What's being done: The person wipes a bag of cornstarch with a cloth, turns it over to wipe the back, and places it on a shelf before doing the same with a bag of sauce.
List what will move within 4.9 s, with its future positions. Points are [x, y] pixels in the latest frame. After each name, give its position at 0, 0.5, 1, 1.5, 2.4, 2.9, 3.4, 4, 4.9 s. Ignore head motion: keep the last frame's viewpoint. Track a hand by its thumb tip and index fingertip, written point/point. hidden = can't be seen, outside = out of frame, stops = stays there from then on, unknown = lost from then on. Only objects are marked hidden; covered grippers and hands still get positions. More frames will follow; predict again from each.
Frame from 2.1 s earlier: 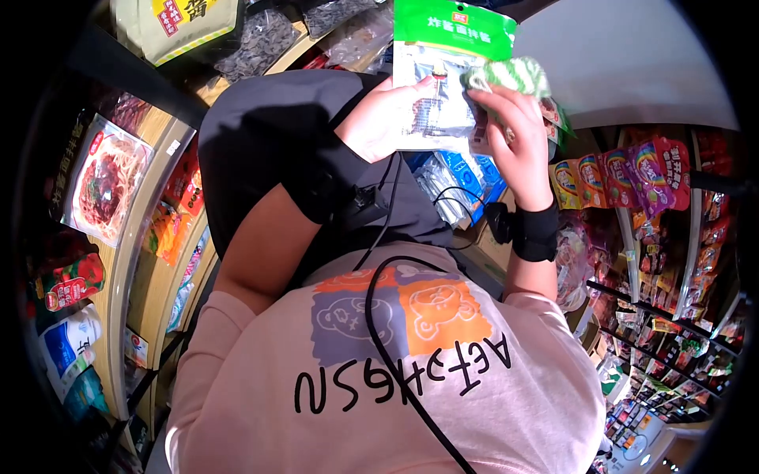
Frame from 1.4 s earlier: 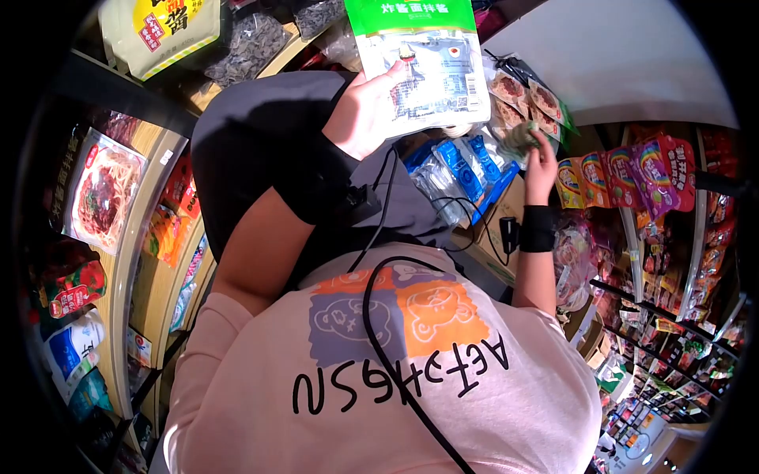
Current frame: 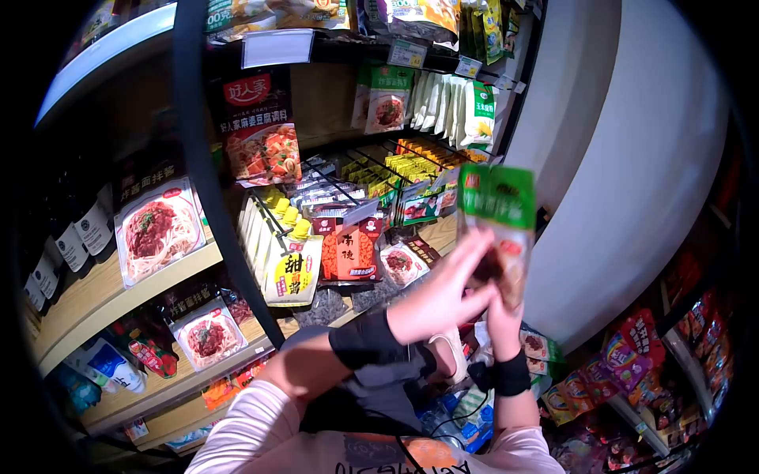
green and white noodle sauce pouch: [496, 231] [461, 128] [451, 109] [433, 105] [390, 93] hidden hidden hidden hidden
green and white noodle sauce pouch: [537, 347] [537, 347] [537, 347] [537, 347] [537, 347] [537, 347] [539, 346] [533, 351] [424, 357]
left hand: [487, 284]/[477, 228] [453, 133]/[456, 126] [439, 110]/[444, 102] [423, 114]/[418, 113] [405, 103]/[410, 101] [457, 308]/[466, 308] [439, 355]/[446, 356] [438, 359]/[446, 359] [401, 343]/[431, 352]
right hand: [487, 284]/[493, 266] [481, 159]/[472, 158] [465, 135]/[458, 133] [445, 135]/[437, 136] [472, 194]/[474, 164] [545, 368]/[551, 359] [537, 354]/[527, 357] [546, 345]/[542, 349] [486, 367]/[485, 362]

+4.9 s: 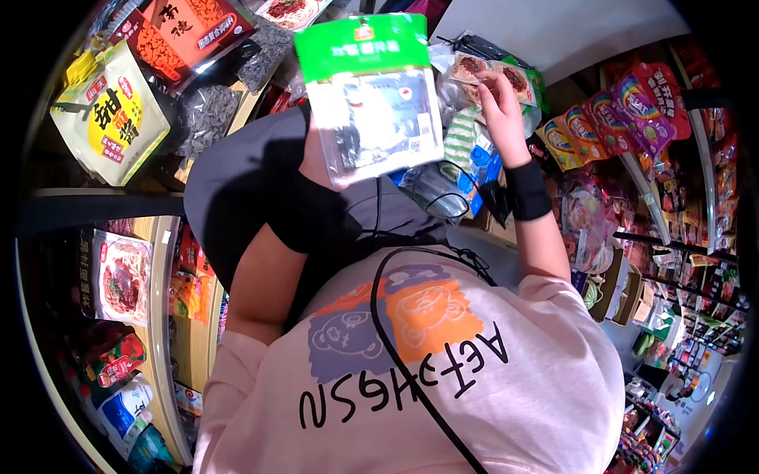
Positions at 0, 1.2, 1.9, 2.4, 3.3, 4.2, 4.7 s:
green and white noodle sauce pouch: [370, 98] [380, 108] [372, 107] [355, 84] [391, 109] [378, 94] [351, 98]
green and white striped cloth: [461, 135] [349, 138] [370, 135] [463, 121] [432, 109] [435, 147] [374, 136]
left hand: [322, 93]/[380, 87] [342, 112]/[378, 96] [332, 107]/[373, 96] [320, 107]/[353, 88] [383, 136]/[403, 119] [352, 101]/[365, 90] [334, 107]/[381, 97]
right hand: [476, 94]/[472, 88] [357, 152]/[348, 110] [386, 129]/[370, 103] [489, 104]/[470, 92] [433, 88]/[425, 67] [434, 121]/[429, 102] [397, 172]/[378, 141]

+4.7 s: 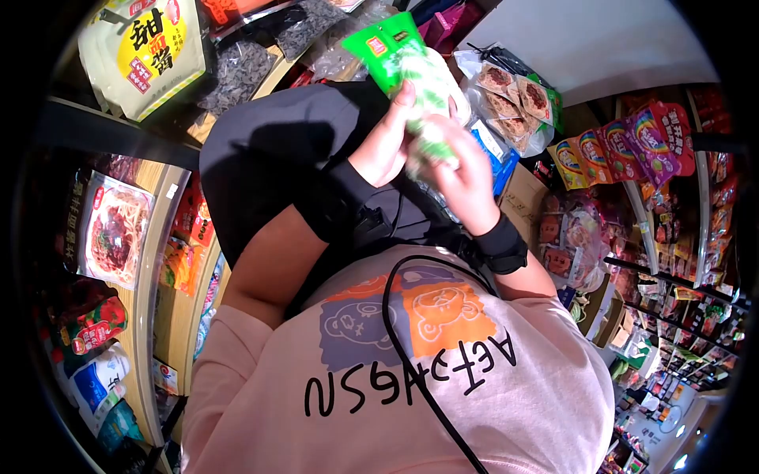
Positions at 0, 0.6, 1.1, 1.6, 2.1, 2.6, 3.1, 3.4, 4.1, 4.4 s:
green and white noodle sauce pouch: [409, 78] [421, 67] [398, 69] [412, 74] [445, 117] [448, 125] [452, 115] [440, 101] hidden hidden
green and white striped cloth: [428, 118] [429, 104] [455, 91] [505, 121] [468, 110] [488, 103] [489, 156] [493, 148] hidden hidden
left hand: [402, 80]/[438, 84] [386, 74]/[422, 70] [371, 67]/[402, 61] [381, 70]/[402, 65] [433, 115]/[441, 121] [440, 126]/[432, 138] [434, 110]/[439, 116] [420, 100]/[432, 99] outside unknown
right hand: [444, 158]/[435, 124] [455, 151]/[434, 121] [475, 141]/[457, 106] [515, 115]/[520, 98] [473, 134]/[461, 105] [485, 121]/[482, 93] [494, 156]/[496, 143] [474, 165]/[476, 157] outside unknown

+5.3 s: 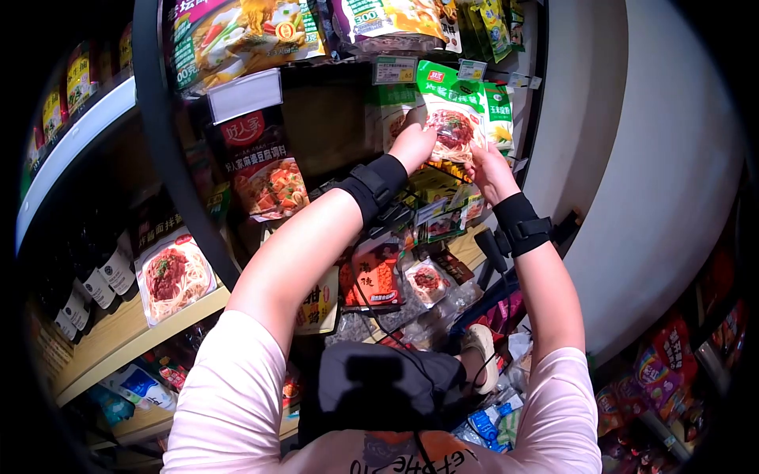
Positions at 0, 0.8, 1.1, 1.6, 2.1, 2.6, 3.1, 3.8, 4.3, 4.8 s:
green and white noodle sauce pouch: [452, 114] [456, 114] [452, 116] [425, 114] [405, 116] hidden hidden hidden hidden hidden
green and white noodle sauce pouch: [570, 368] [570, 368] [570, 368] [570, 368] [570, 368] [570, 368] [570, 368] [554, 366] [439, 393] [429, 397]
left hand: [433, 128]/[429, 140] [440, 130]/[436, 132] [439, 128]/[438, 137] [420, 127]/[413, 110] [413, 133]/[411, 116] [512, 457]/[534, 464] outside [442, 415]/[456, 408] [428, 393]/[443, 390] [422, 397]/[434, 393]
right hand: [473, 142]/[469, 137] [481, 144]/[476, 139] [479, 140]/[476, 138] [459, 172]/[461, 149] [505, 315]/[505, 289] [574, 373]/[577, 368] [556, 379]/[549, 381] [560, 375]/[556, 374] [491, 414]/[484, 412] [509, 417]/[510, 420]

